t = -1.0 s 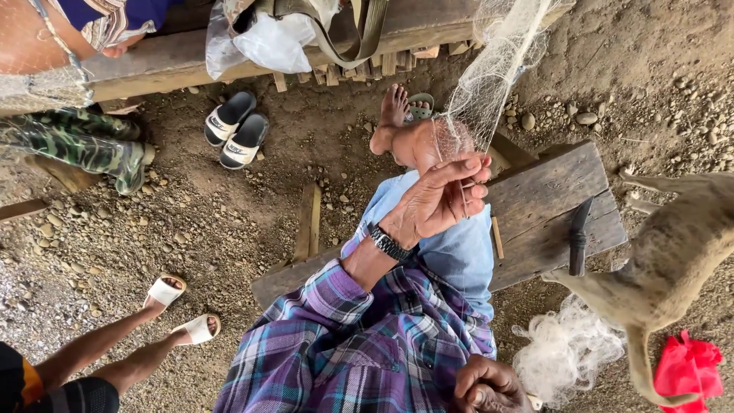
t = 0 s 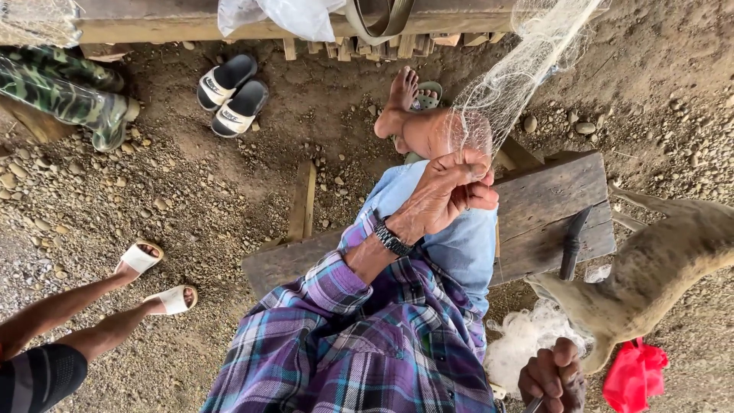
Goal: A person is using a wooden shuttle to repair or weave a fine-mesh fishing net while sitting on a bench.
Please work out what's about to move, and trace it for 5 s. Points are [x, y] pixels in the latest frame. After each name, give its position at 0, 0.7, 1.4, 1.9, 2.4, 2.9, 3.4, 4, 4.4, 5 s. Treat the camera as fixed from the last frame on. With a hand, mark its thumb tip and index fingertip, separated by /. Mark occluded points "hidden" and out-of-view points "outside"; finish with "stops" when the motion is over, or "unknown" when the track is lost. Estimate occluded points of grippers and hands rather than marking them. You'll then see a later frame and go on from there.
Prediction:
wooden netting shuttle: [534, 405] [503, 400] [512, 279] [522, 158] [515, 130] [505, 129] [488, 149] [464, 221] [483, 322] [442, 352]
left hand: [485, 170]/[479, 172] [477, 174]/[482, 173] [473, 187]/[471, 182] [462, 186]/[466, 182] [463, 181]/[471, 178] [464, 182]/[469, 183] [467, 181]/[471, 185] [463, 174]/[464, 179] [470, 174]/[470, 176] [468, 172]/[462, 180]
right hand: [568, 371]/[562, 365] [527, 357]/[514, 359] [552, 229]/[553, 224] [506, 166]/[503, 164] [499, 161]/[497, 154] [495, 170]/[499, 155] [495, 184]/[485, 182] [442, 302]/[448, 302] [544, 353]/[511, 340] [457, 303]/[445, 297]

